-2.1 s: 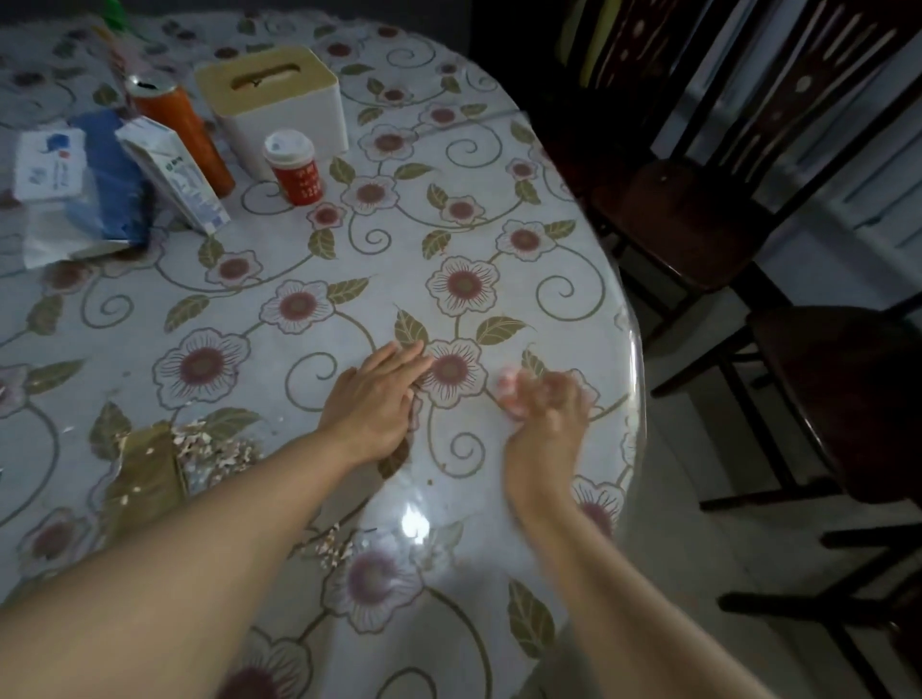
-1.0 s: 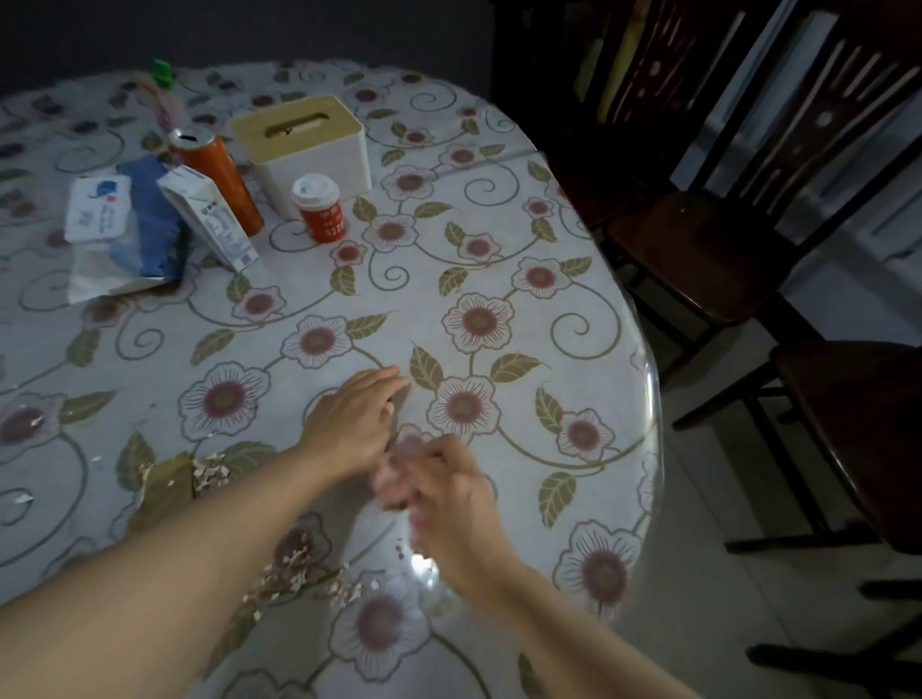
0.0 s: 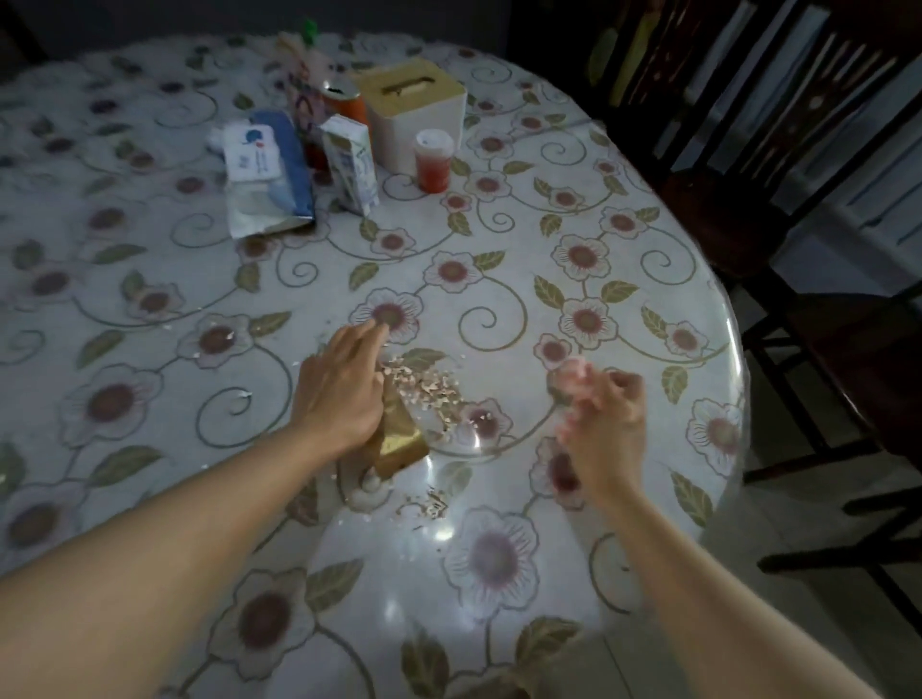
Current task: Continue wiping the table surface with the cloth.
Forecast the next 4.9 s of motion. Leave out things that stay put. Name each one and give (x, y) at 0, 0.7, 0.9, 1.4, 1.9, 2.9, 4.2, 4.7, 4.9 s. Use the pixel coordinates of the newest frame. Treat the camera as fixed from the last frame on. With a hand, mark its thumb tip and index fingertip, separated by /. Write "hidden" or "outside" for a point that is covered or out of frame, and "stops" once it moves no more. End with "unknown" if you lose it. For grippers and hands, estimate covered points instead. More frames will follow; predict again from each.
pink checked cloth: (573, 389) (408, 410) (521, 328) (283, 410) (302, 314) (180, 242) (184, 157) (72, 243) (150, 137)
pile of seed shells and scraps: (426, 391) (379, 384) (380, 384) (304, 464) (316, 469) hidden hidden hidden hidden
left hand: (375, 362)/(379, 314) (265, 395)/(251, 338) (241, 378)/(231, 328) (207, 375)/(198, 320) (176, 355)/(165, 317) (78, 296)/(62, 259) (81, 226)/(58, 195) (36, 216)/(20, 180) (27, 193)/(17, 169)
right hand: (583, 381)/(590, 375) (427, 405)/(404, 386) (531, 341)/(531, 308) (306, 397)/(283, 384) (335, 328)/(308, 300) (199, 248)/(184, 233) (179, 152)/(184, 156) (83, 231)/(67, 244) (145, 139)/(136, 139)

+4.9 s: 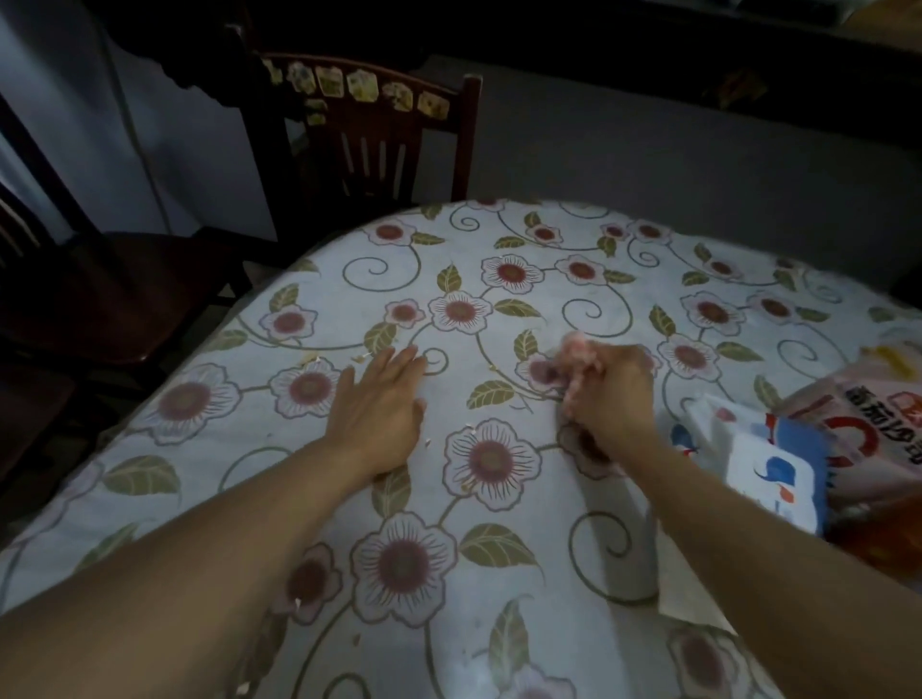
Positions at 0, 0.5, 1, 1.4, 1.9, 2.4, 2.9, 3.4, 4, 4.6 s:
pink checked cloth: (579, 365) (467, 376) (437, 513) (379, 506) (468, 310) (336, 431) (354, 428) (330, 322) outside (290, 352)
left hand: (421, 387)/(420, 345) (409, 389)/(421, 343) (331, 403)/(346, 355) (309, 419)/(321, 363) (288, 374)/(284, 337) (289, 369)/(286, 334) (233, 404)/(236, 353) (243, 406)/(241, 355) (231, 440)/(243, 380) (189, 466)/(162, 406)
right hand: (571, 365)/(560, 359) (496, 385)/(465, 361) (459, 504)/(437, 512) (417, 503)/(388, 500) (488, 322)/(483, 298) (365, 426)/(326, 408) (375, 435)/(341, 409) (362, 334)/(341, 311) (243, 681)/outside (310, 357)/(302, 345)

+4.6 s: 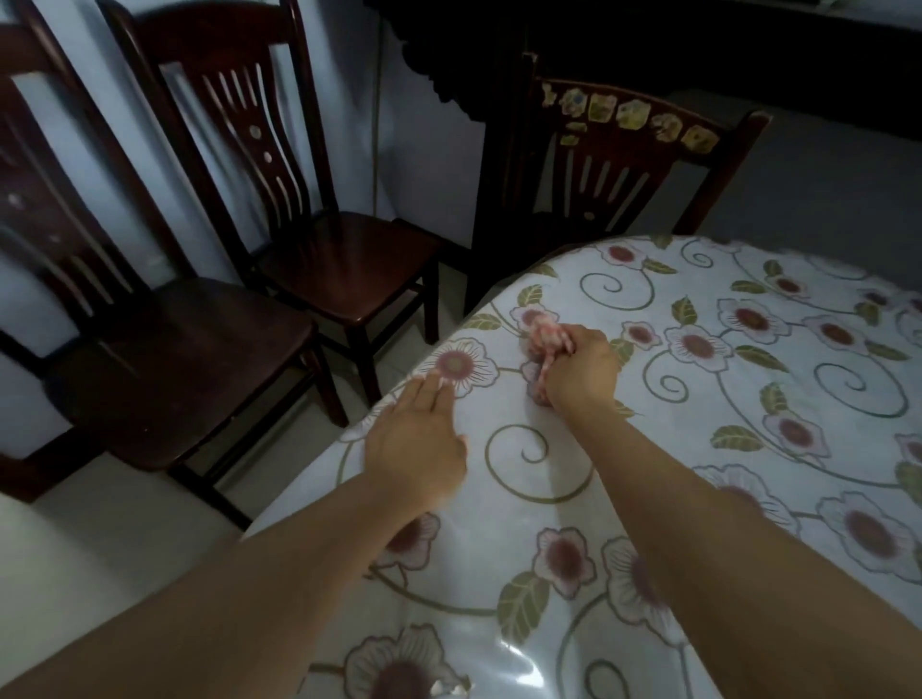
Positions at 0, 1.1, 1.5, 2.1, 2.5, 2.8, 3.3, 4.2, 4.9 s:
pink checked cloth: (546, 346) outside (699, 499) (559, 659) (418, 661) (443, 517) (395, 562) outside outside
left hand: (464, 421)/(446, 365) (440, 453)/(448, 394) (538, 567)/(558, 491) (436, 588)/(467, 494) (362, 556)/(390, 485) (303, 564)/(355, 480) (303, 572)/(354, 481) outside/(271, 598) outside
right hand: (566, 355)/(555, 342) (505, 683)/(481, 677) (740, 534)/(696, 492) (621, 663)/(566, 610) (460, 667)/(419, 645) (482, 497)/(446, 538) (428, 584)/(392, 552) outside outside

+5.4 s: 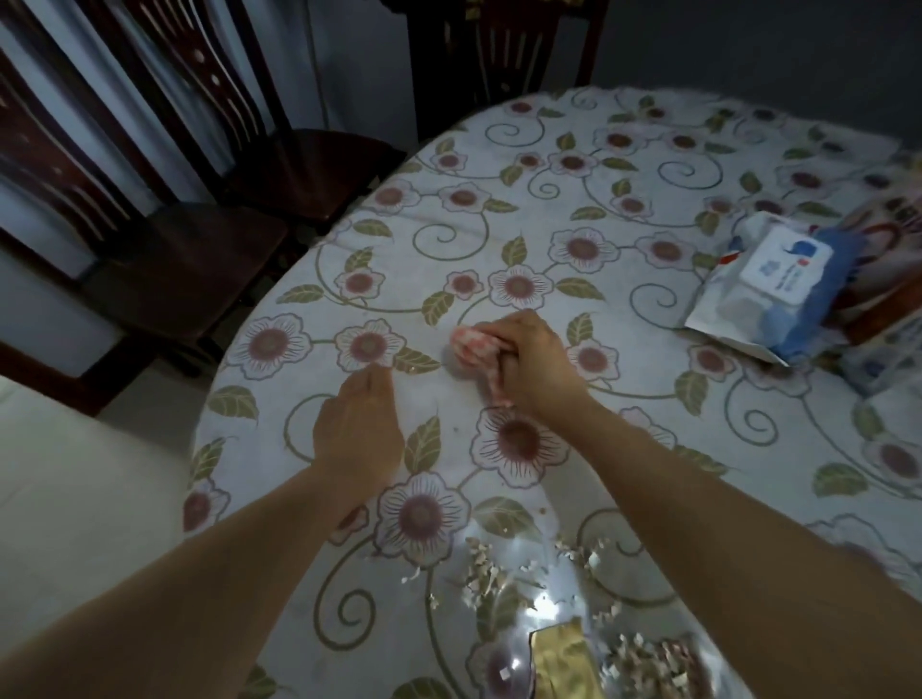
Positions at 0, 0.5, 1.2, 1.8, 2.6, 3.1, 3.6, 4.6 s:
pink checked cloth: (477, 352) (443, 501) (532, 520) outside (512, 604) (508, 575) outside (586, 694)
pile of seed shells and scraps: (651, 666) (651, 666) (614, 679) outside (483, 624) (457, 623) (457, 623) (509, 692)
left hand: (384, 419)/(383, 366) (370, 420)/(383, 361) (498, 463)/(545, 414) (607, 571)/(643, 530) (541, 554)/(589, 511) (406, 535)/(469, 481) (579, 691)/(639, 640) (485, 624)/(555, 580)
right hand: (503, 348)/(475, 326) (468, 492)/(436, 488) (553, 534)/(527, 504) outside (530, 588)/(529, 565) (511, 591)/(508, 552) outside outside/(607, 679)

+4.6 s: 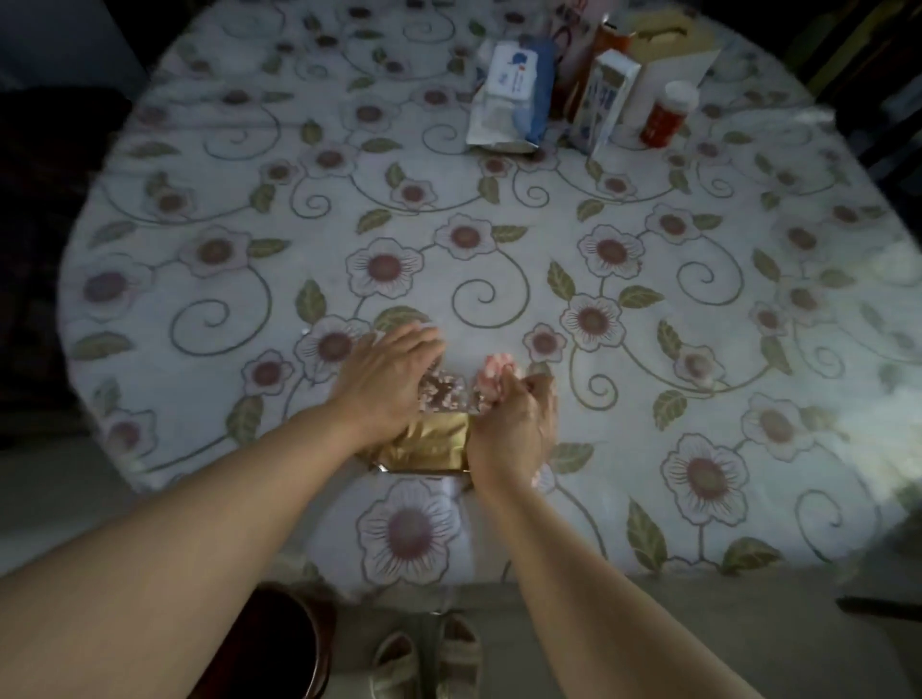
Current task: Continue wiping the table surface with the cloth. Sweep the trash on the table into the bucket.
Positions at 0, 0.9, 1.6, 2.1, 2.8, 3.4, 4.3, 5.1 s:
pink checked cloth: (494, 380) (430, 341) (324, 273) (248, 265) (318, 395) (359, 339) (371, 372) (388, 366)
pile of seed shells and scraps: (445, 392) (368, 379) (368, 379) (368, 379) (368, 379) (396, 386) (350, 408) (383, 402)
left hand: (414, 372)/(447, 325) (245, 377)/(233, 330) (183, 377)/(206, 326) (109, 375)/(106, 315) (114, 393)/(118, 348) (255, 389)/(252, 328) (221, 465)/(239, 380) outside/(52, 679)
right hand: (500, 413)/(503, 368) (441, 342)/(421, 317) (326, 263)/(297, 249) (233, 253)/(209, 246) (292, 374)/(277, 397) (385, 340)/(347, 327) (353, 430)/(340, 369) outside/(134, 669)

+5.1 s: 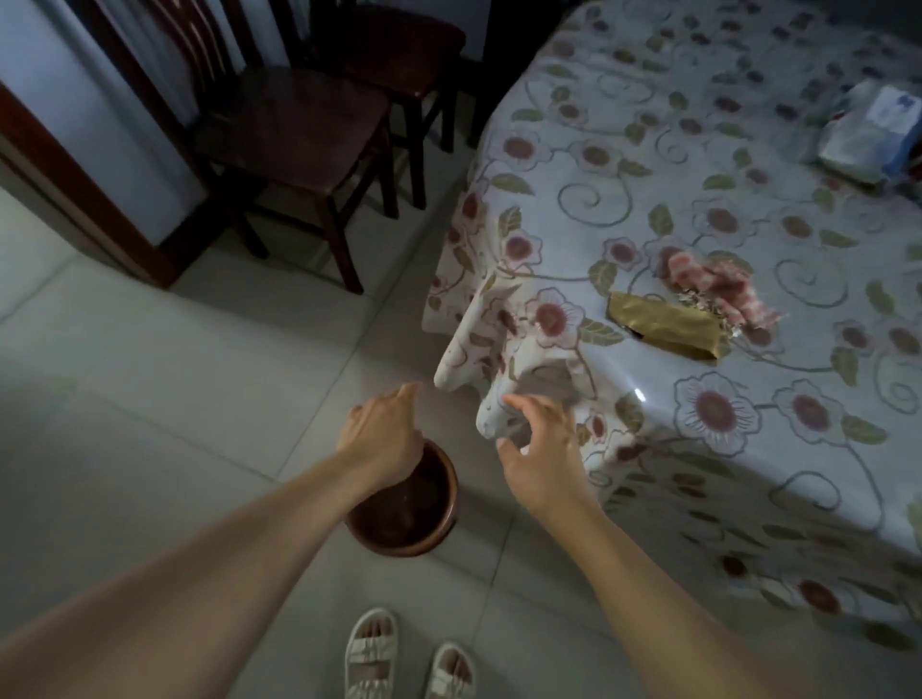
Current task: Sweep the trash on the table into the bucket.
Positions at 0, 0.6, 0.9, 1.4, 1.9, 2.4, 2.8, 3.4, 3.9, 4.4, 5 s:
pink checked cloth: (720, 288) (720, 288) (720, 288) (720, 288) (720, 288) (720, 288) (720, 288) (720, 288) (720, 288) (717, 282) (704, 276)
brown plastic bucket: (402, 499) (402, 499) (401, 491) (402, 489) (420, 472) (465, 459) (521, 475) (565, 459) (570, 456) (567, 458) (561, 462)
left hand: (419, 422)/(419, 374) (361, 516)/(359, 488) (358, 521)/(343, 496) (352, 503)/(345, 494) (347, 491)/(339, 472) (387, 447)/(370, 430) (452, 459)/(434, 423) (504, 423)/(489, 381) (510, 406)/(500, 374) (509, 403)/(505, 381) (506, 399)/(499, 378)
right hand: (499, 434)/(501, 388) (456, 510)/(467, 474) (444, 502)/(461, 468) (452, 509)/(462, 468) (483, 494)/(487, 454) (543, 502)/(550, 456) (615, 535)/(617, 485) (678, 502)/(677, 486) (747, 507)/(722, 476) (771, 329)/(776, 293) (760, 279)/(733, 263)

